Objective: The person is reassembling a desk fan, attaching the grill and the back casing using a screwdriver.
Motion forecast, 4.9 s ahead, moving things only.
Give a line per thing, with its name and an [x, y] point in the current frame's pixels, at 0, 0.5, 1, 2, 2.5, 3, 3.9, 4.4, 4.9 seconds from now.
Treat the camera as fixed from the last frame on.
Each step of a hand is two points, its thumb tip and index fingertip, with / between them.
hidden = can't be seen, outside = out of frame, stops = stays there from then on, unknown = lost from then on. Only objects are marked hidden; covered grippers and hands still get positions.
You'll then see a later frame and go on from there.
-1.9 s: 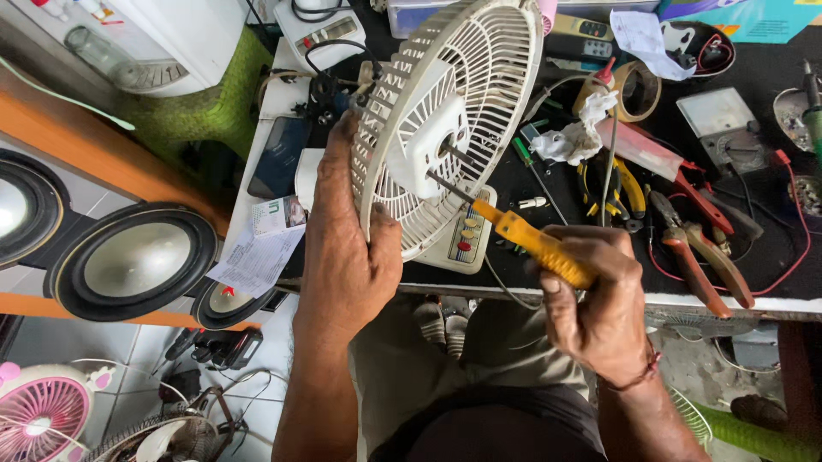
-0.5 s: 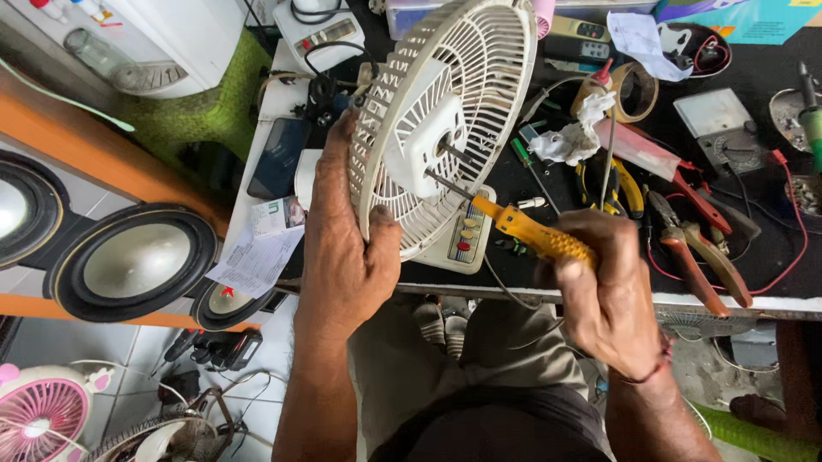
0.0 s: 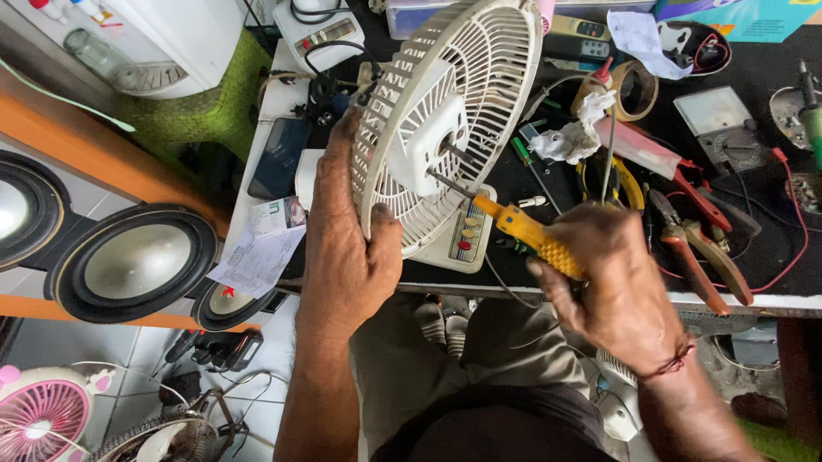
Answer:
white desk fan: [430, 141] [429, 143] [421, 148] [423, 151] [427, 149] [442, 139] [464, 123] [461, 123] [454, 127]
yellow-handled screwdriver: [516, 223] [514, 218] [494, 208] [509, 206] [505, 218] [578, 206] [548, 189] [537, 193] [548, 185]
left hand: [380, 198]/[350, 120] [390, 213]/[354, 124] [309, 230]/[378, 132] [366, 223]/[369, 133] [365, 218]/[370, 134] [382, 243]/[354, 129] [368, 175]/[410, 73] [367, 181]/[407, 74] [366, 184]/[400, 80]
right hand: [527, 259]/[538, 244] [537, 236]/[515, 208] [510, 214]/[493, 192] [513, 219]/[520, 192] [510, 214]/[484, 209] [582, 229]/[586, 188] [560, 217]/[579, 204] [545, 222]/[556, 212] [590, 220]/[609, 178]

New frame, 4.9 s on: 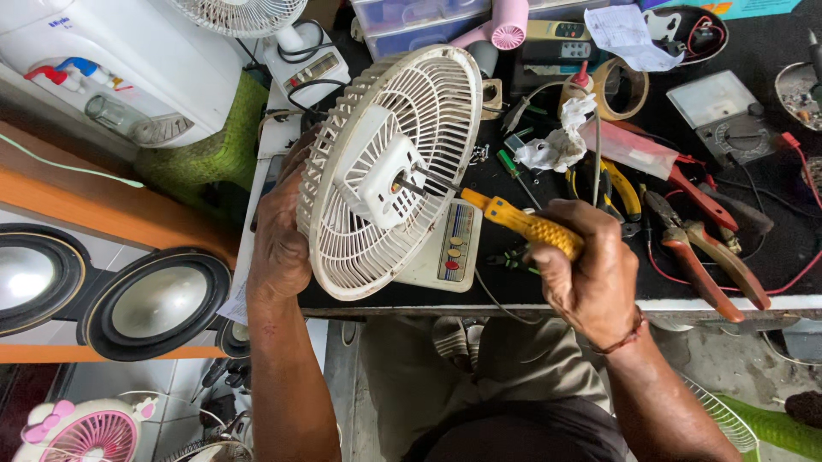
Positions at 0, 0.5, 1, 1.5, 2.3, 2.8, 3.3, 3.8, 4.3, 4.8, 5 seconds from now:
white desk fan: [388, 176] [386, 173] [385, 179] [377, 189] [379, 182] [377, 177] [373, 183] stops
left hand: [289, 249]/[340, 132] [288, 243]/[337, 126] [293, 249]/[338, 136] [290, 253]/[331, 131] [296, 247]/[326, 135] [382, 193]/[335, 88] [357, 203]/[332, 97] [356, 206]/[332, 102] stops
right hand: [547, 247]/[566, 201] [547, 237]/[567, 199] [548, 231]/[562, 199] [542, 237]/[555, 200] [551, 237]/[567, 195] [536, 246]/[558, 212] [536, 251]/[553, 226] [542, 249]/[563, 216] [539, 252]/[566, 212] [559, 223]/[572, 191] [559, 229]/[571, 193]

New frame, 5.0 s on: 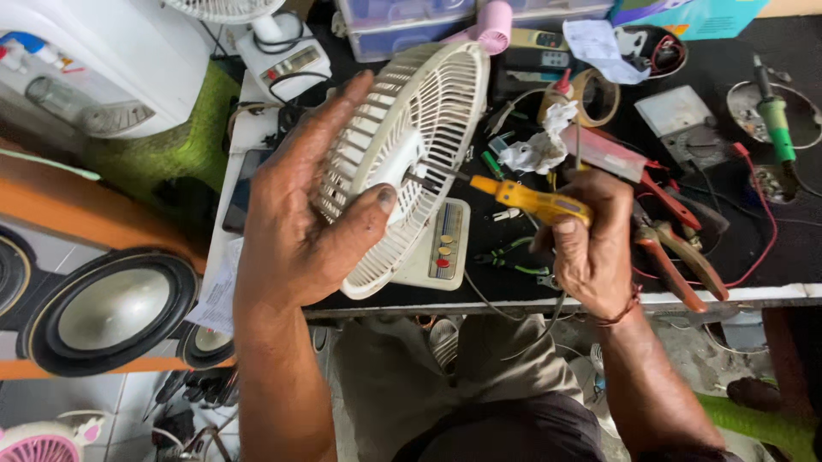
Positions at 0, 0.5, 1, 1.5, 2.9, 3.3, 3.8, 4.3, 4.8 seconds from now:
yellow-handled screwdriver: [514, 194] [513, 201] [513, 201] [517, 205] stops
left hand: [384, 193]/[363, 83] [385, 198]/[366, 84] [383, 198]/[347, 91] [384, 176]/[371, 75] [393, 177]/[381, 78] stops
right hand: [567, 221]/[575, 188] [569, 227]/[573, 175] [569, 227]/[570, 193] [572, 228]/[564, 213] [556, 254]/[586, 218] [558, 236]/[565, 199] [545, 247]/[570, 210] [565, 225]/[568, 209] [551, 250]/[574, 224]

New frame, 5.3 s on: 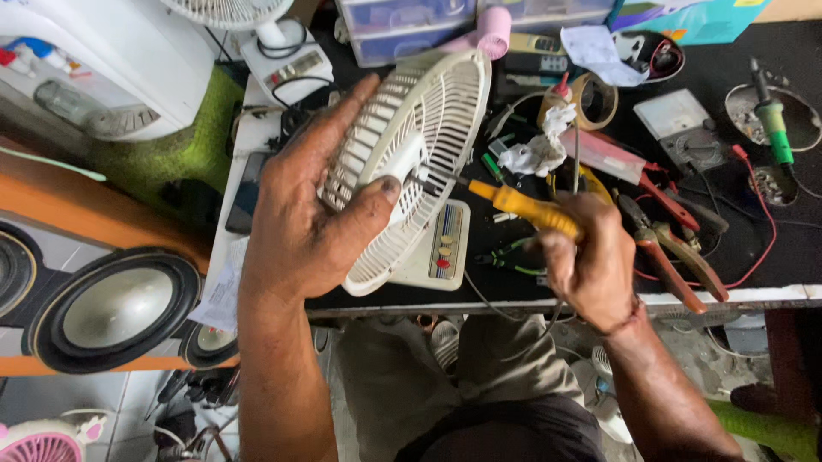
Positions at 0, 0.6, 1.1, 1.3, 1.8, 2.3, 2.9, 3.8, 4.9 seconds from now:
right hand: [552, 236]/[564, 203] [545, 238]/[565, 211] [542, 236]/[550, 209] [537, 231]/[543, 203] [513, 226]/[503, 206] [499, 219]/[522, 172] [488, 194]/[516, 176] [482, 201]/[513, 188] [489, 211]/[515, 178]

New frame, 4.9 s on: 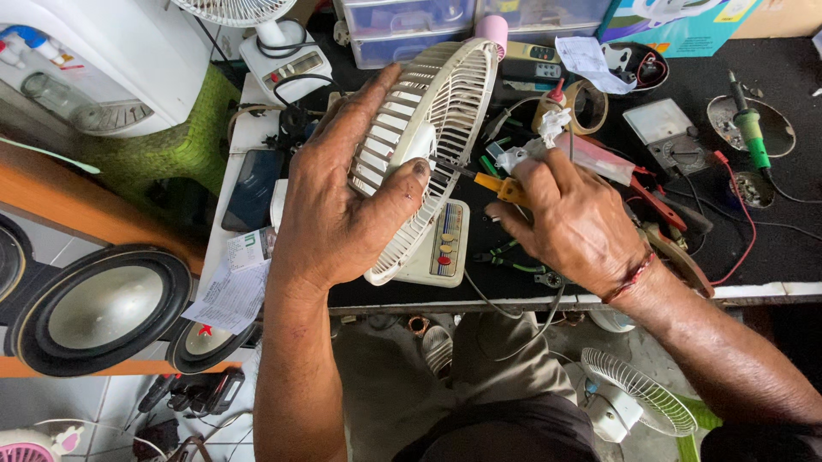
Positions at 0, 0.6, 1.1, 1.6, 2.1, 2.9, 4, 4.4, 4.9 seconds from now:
yellow-handled screwdriver: [511, 191] [509, 186] [508, 185] [508, 182] [498, 186] [498, 188] [515, 213] [513, 205] [466, 186]
left hand: [420, 168]/[399, 67] [420, 168]/[399, 66] [414, 172]/[396, 69] [416, 166]/[400, 69] [416, 170]/[395, 70] [420, 168]/[396, 69] [385, 172]/[364, 57] [330, 304]/[312, 258] [354, 345]/[336, 307]
right hand: [495, 207]/[520, 174] [501, 193]/[522, 179] [499, 189]/[513, 184] [497, 188]/[510, 168] [498, 197]/[490, 168] [502, 200]/[486, 175] [516, 226]/[514, 205] [493, 199]/[489, 196] [434, 183]/[444, 162]

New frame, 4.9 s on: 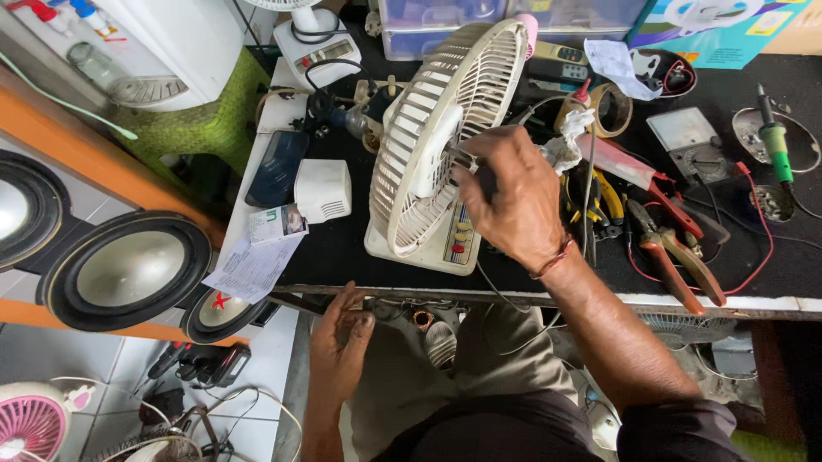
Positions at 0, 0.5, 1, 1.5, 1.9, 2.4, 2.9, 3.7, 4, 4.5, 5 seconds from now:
white desk fan: [434, 150] [434, 150] [434, 150] [434, 147] [438, 143] [398, 128] [395, 135] [418, 135] stops
yellow-handled screwdriver: [488, 173] [517, 197] [525, 202] stops
white vented motor casing: [324, 190] [324, 190] [324, 190] [324, 190] [324, 190] [324, 190] [324, 190] [318, 186] [319, 195] [344, 221] [357, 246]
left hand: [366, 319]/[351, 283] [369, 311]/[351, 275] [329, 238]/[290, 206] [385, 236]/[365, 210] [371, 251]/[371, 231] [440, 304]/[431, 268] [444, 337]/[457, 311] [289, 198]/[294, 193] [284, 216]/[289, 213] [310, 252]/[316, 242] [351, 295]/[344, 283]
right hand: [459, 165]/[471, 145] [486, 185]/[493, 177] [426, 257]/[450, 220] [374, 232]/[408, 187] [390, 206]/[409, 183] [397, 221]/[389, 213] [422, 224]/[404, 216] [434, 219]/[432, 172] [446, 230]/[452, 204] [377, 274]/[381, 231] [396, 237]/[367, 229]

